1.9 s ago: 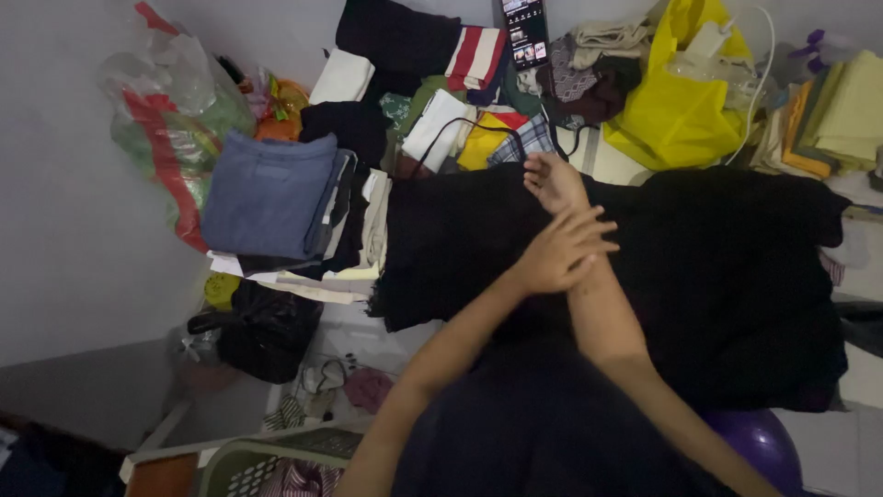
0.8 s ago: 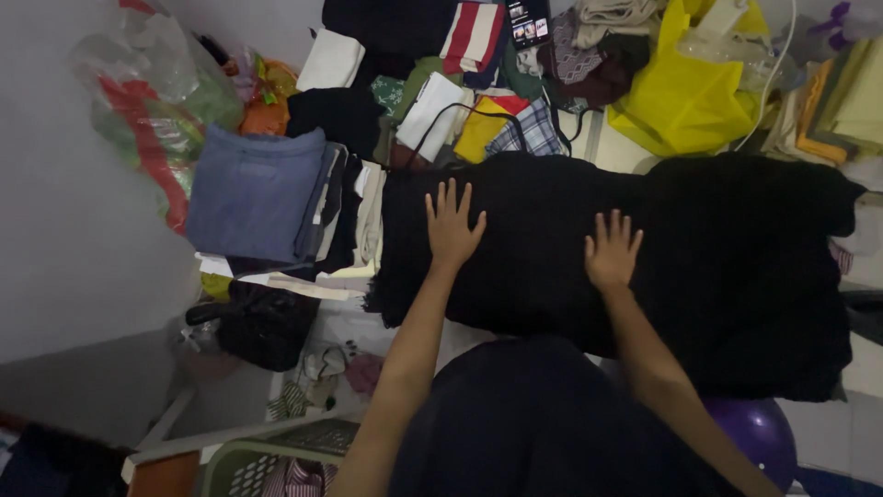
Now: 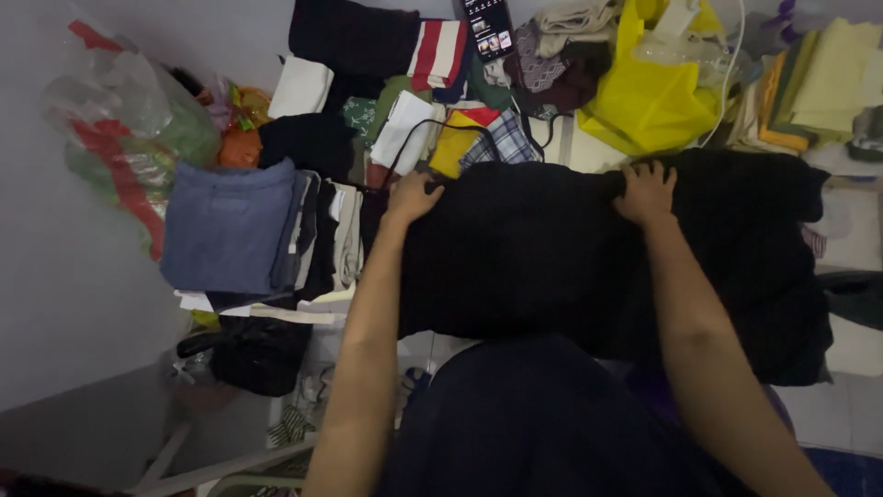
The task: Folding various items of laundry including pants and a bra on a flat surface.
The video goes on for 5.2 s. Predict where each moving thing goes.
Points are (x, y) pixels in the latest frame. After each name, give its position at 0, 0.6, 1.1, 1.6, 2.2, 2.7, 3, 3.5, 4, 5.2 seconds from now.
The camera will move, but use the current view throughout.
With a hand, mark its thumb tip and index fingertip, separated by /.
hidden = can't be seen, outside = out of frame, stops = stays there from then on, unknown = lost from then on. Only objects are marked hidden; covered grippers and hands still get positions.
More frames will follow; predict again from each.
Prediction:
black dress with tie straps: (600, 260) (595, 240) (594, 242) (584, 257) (617, 242) (608, 236) (615, 239) (598, 257) (602, 269) (585, 283)
left hand: (442, 187)/(429, 179) (437, 192)/(424, 168) (420, 183)/(407, 177) (410, 179)/(402, 168) (393, 188)/(391, 170) (369, 183)/(357, 175) (366, 189)/(365, 169) (375, 249)/(371, 228) (373, 259)/(366, 233) (408, 325)/(429, 302)
right hand: (616, 201)/(624, 164) (641, 142)/(643, 133) (667, 144)/(674, 144) (654, 209)/(660, 184) (768, 112)/(774, 103) (787, 106)/(777, 91) (782, 153)/(785, 122) (734, 260)/(730, 225) (746, 269)/(760, 239) (691, 376)/(658, 340)

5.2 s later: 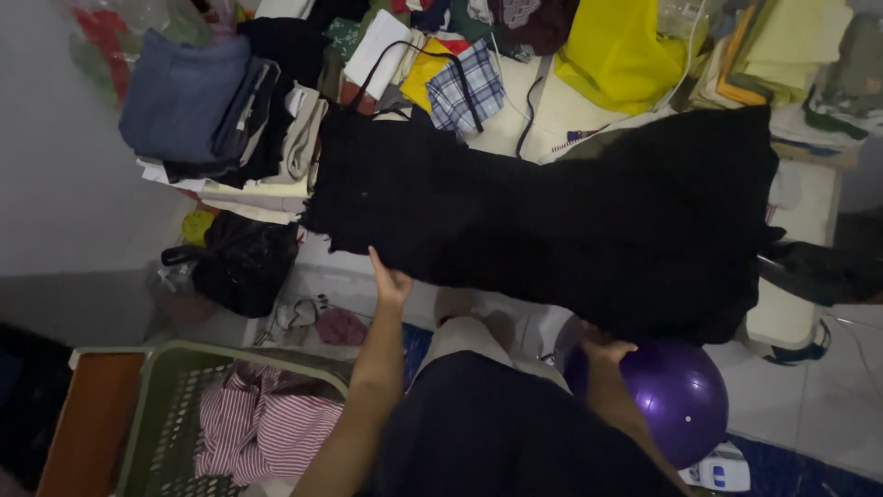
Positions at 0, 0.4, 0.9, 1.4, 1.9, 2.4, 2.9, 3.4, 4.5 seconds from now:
black dress with tie straps: (545, 228) (543, 232) (539, 234) (550, 218) (555, 173) (555, 170) (546, 177) stops
left hand: (366, 243)/(393, 229) (363, 267)/(385, 254) (345, 255)/(365, 239) (329, 211)/(344, 199) (336, 137)/(359, 139) (353, 146)/(376, 146) (424, 177)/(399, 137) (460, 180)/(457, 145) (428, 178)/(409, 137)
right hand: (644, 340)/(618, 303) (639, 350)/(623, 344) (666, 346)/(650, 340) (805, 322)/(780, 300) (870, 175)/(842, 159) (748, 105)/(738, 107) (649, 178)/(672, 150) (507, 172)/(521, 140) (641, 157)/(684, 145)

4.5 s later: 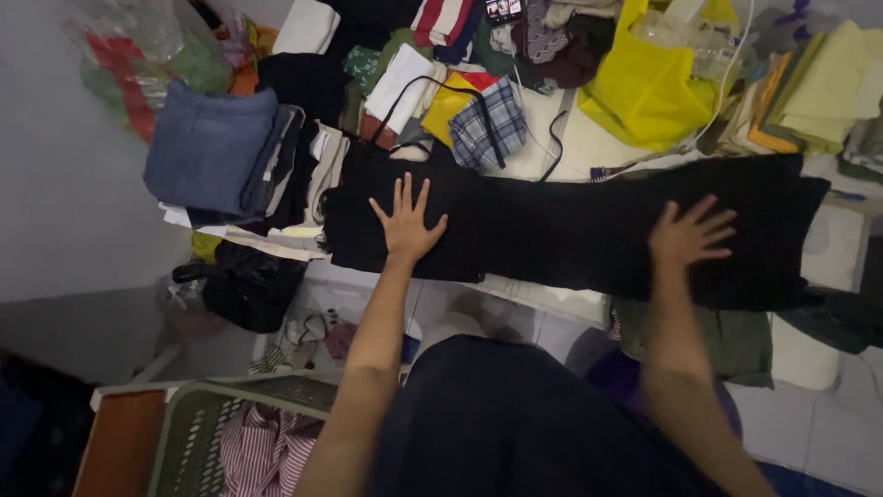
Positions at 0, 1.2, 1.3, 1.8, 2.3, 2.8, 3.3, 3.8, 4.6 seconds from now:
left hand: (446, 217)/(427, 177) (446, 212)/(426, 169) (447, 213)/(424, 170) (445, 224)/(429, 172) (449, 219)/(427, 172) (448, 217)/(426, 171) (419, 209)/(413, 189) (379, 222)/(347, 231) (368, 191)/(374, 177)
right hand: (665, 202)/(710, 191) (681, 246)/(715, 233) (659, 234)/(700, 231) (437, 227)/(438, 197) (595, 241)/(599, 212) (643, 231)/(676, 205) (672, 271)/(696, 249) (677, 268)/(701, 247) (625, 220)/(624, 209)

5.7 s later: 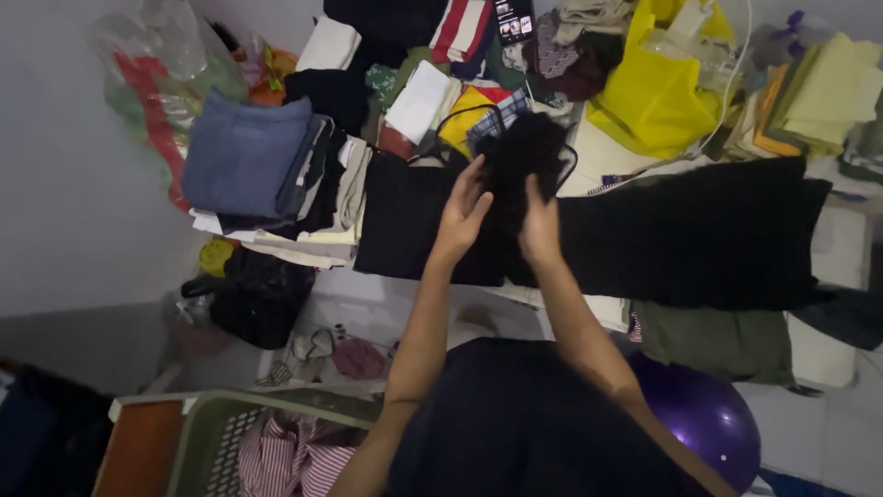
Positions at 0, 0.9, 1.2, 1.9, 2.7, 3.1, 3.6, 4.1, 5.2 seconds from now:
black dress with tie straps: (628, 235) (678, 239) (705, 254) (671, 248) (635, 228) (622, 216) (619, 227) (617, 229) (610, 229)
left hand: (488, 192)/(481, 158) (410, 158)/(417, 149) (408, 155)/(409, 157) (446, 172)/(450, 178) (451, 138)/(459, 126) (438, 139)/(445, 138) (592, 195)/(585, 189) (588, 255)/(594, 201) (538, 237)/(544, 211)
right hand: (532, 176)/(523, 165) (755, 219)/(730, 191) (810, 254)/(785, 221) (757, 253)/(739, 235) (664, 213)/(691, 188) (612, 220)/(628, 187) (590, 179)/(575, 173) (615, 218)/(614, 191) (624, 211)/(625, 201)

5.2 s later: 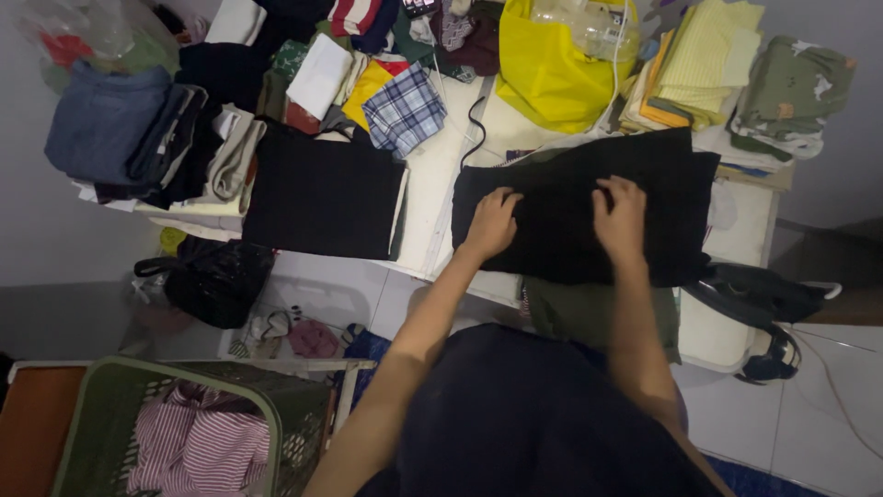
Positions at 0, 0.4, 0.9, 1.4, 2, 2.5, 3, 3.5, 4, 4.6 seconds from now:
left hand: (515, 222)/(520, 196) (509, 240)/(503, 203) (490, 216)/(491, 204) (467, 163)/(465, 161) (415, 129)/(421, 130) (435, 164)/(441, 149) (514, 233)/(525, 215) (498, 253)/(482, 215) stops
right hand: (597, 194)/(599, 184) (567, 211)/(583, 184) (573, 214)/(586, 185) (571, 220)/(584, 191) (572, 218)/(585, 189) (574, 214)/(587, 186) (574, 216)/(586, 186) (505, 231)/(510, 207) (509, 219)/(510, 215) (503, 213)/(505, 206)

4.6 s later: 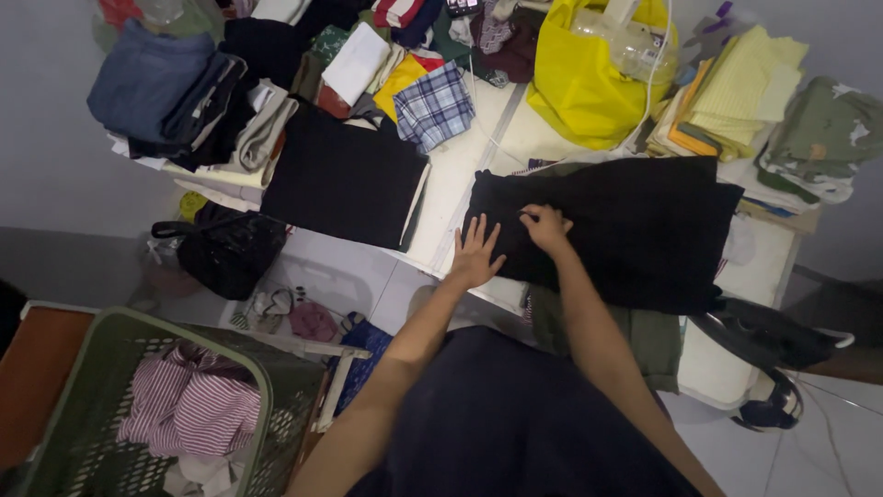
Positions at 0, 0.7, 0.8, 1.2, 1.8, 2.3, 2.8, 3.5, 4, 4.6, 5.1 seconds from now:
black dress with tie straps: (603, 232) (599, 227) (598, 227) (600, 229) (606, 238) (628, 241) (632, 241) (639, 238) (641, 240) (647, 239) (622, 225)
left hand: (506, 258)/(499, 220) (503, 254)/(495, 216) (502, 253)/(494, 216) (501, 246)/(483, 208) (497, 227)/(488, 216) (537, 228)/(532, 212) (610, 270)/(615, 237) (595, 278)/(610, 228) (576, 245)/(541, 209) (592, 245)/(581, 225) (576, 230)/(564, 210)
right hand: (520, 218)/(523, 211) (537, 212)/(534, 204) (544, 208)/(539, 200) (557, 229)/(553, 207) (539, 225)/(554, 200) (558, 219)/(549, 202) (605, 251)/(595, 225) (643, 250)/(640, 240) (590, 238)/(618, 208) (615, 226)/(635, 203) (600, 211)/(612, 188)

